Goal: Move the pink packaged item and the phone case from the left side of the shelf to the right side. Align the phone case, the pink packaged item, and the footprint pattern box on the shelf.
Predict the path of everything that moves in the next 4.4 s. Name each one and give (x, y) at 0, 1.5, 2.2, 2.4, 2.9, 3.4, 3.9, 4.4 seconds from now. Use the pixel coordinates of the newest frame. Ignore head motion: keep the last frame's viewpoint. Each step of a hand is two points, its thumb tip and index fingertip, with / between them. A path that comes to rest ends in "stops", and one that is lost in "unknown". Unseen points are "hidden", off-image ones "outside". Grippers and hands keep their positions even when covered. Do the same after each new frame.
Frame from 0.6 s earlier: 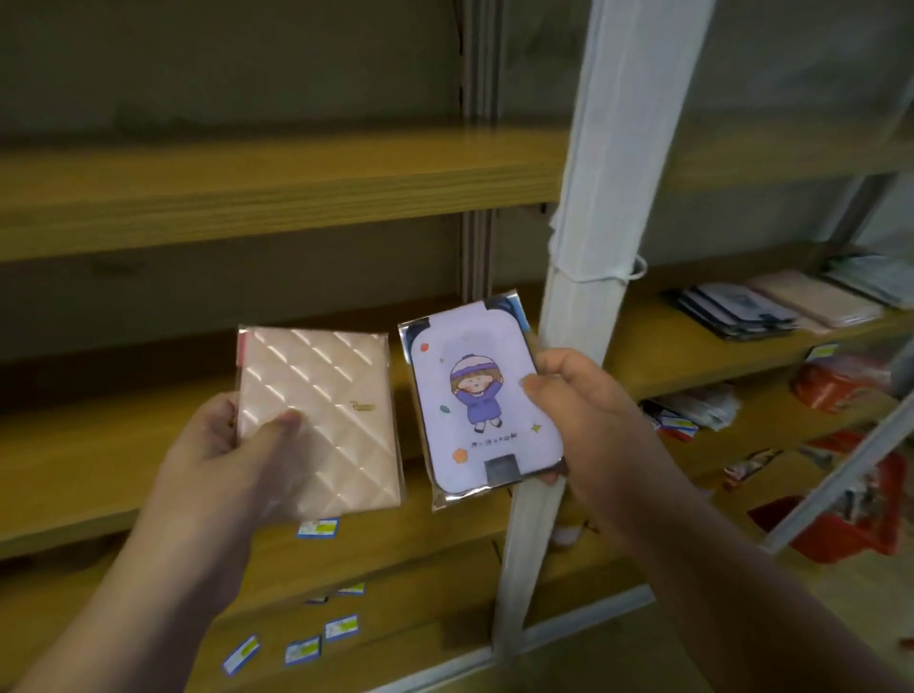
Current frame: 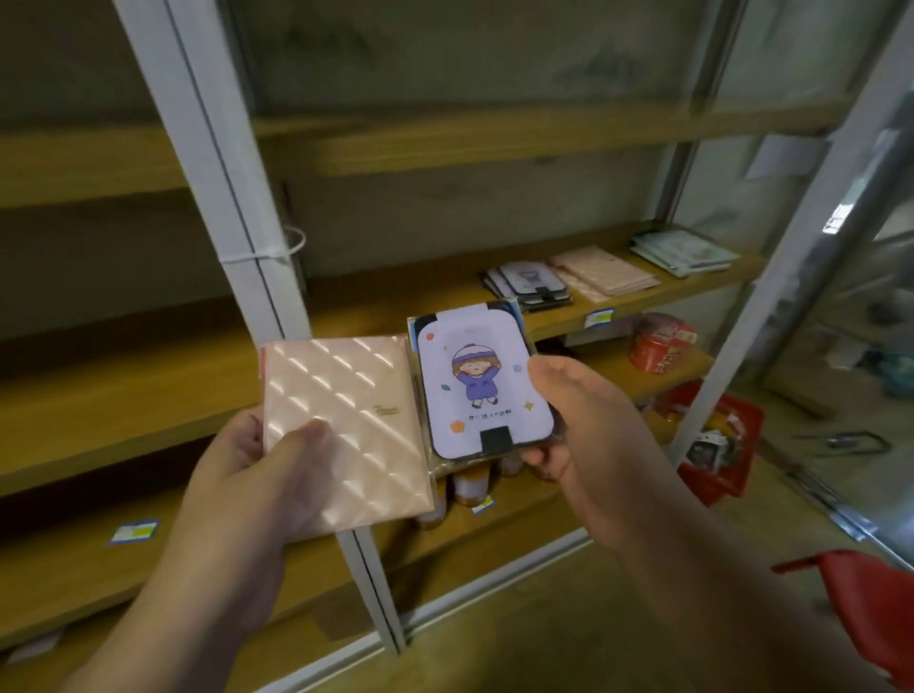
pink quilted packaged item: (346, 434) (464, 288) (602, 267) (598, 270) (604, 268) stops
purple cartoon phone case: (478, 383) (521, 272) (522, 273) (522, 273) (522, 273) (522, 273) (522, 270) (512, 267)
stack of packaged cartoon phone cases: (526, 283) (526, 283) (526, 283) (526, 283) (526, 283) (526, 283) (524, 288) (508, 268)
left hand: (319, 427)/(318, 408) (486, 266)/(463, 266) (630, 245)/(606, 237) (631, 251)/(615, 239) (613, 275)/(597, 258) (512, 272)/(482, 274) (521, 278)/(515, 265) (510, 264)/(493, 254)
right hand: (529, 364)/(510, 368) (539, 262)/(548, 269) (691, 254)/(683, 237) (701, 254)/(690, 238) (671, 255)/(656, 241) (589, 263)/(574, 254) (527, 281)/(522, 267) (516, 275)/(536, 242)

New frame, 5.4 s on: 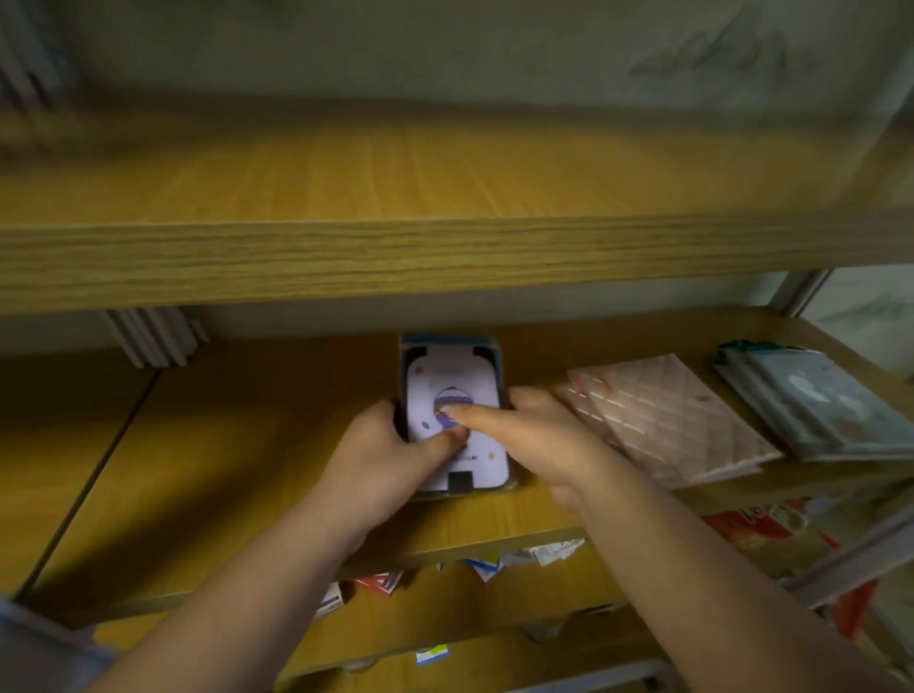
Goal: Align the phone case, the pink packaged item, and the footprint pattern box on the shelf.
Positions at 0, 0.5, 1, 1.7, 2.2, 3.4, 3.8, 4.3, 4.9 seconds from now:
pink quilted packaged item: (671, 417) (693, 410) (652, 406) (646, 408) (650, 400) (603, 412) stops
purple cartoon phone case: (454, 417) (483, 395) (435, 419) stops
stack of packaged cartoon phone cases: (454, 414) (484, 400) (434, 444) stops
stack of pink quilted packages: (665, 429) (654, 440) (646, 424) (630, 401) (630, 373) (588, 430) stops
stack of footprint pattern packages: (817, 402) (817, 402) (817, 402) (817, 402) (817, 402) (817, 402) (815, 394) (824, 394) (832, 361)
left hand: (463, 429)/(435, 419) (556, 398)/(490, 342) (691, 427)/(665, 401) (675, 397)/(626, 391) (681, 427)/(629, 367) (821, 396)/(770, 344) (879, 413)/(851, 385) (839, 383)/(809, 386) (856, 404)/(847, 341)
right hand: (444, 412)/(457, 409) (597, 386)/(599, 375) (713, 443)/(684, 388) (696, 401)/(686, 391) (689, 419)/(706, 357) (876, 360)/(866, 347) (862, 412)/(830, 383) (886, 411)/(890, 378) (874, 390)/(878, 350)

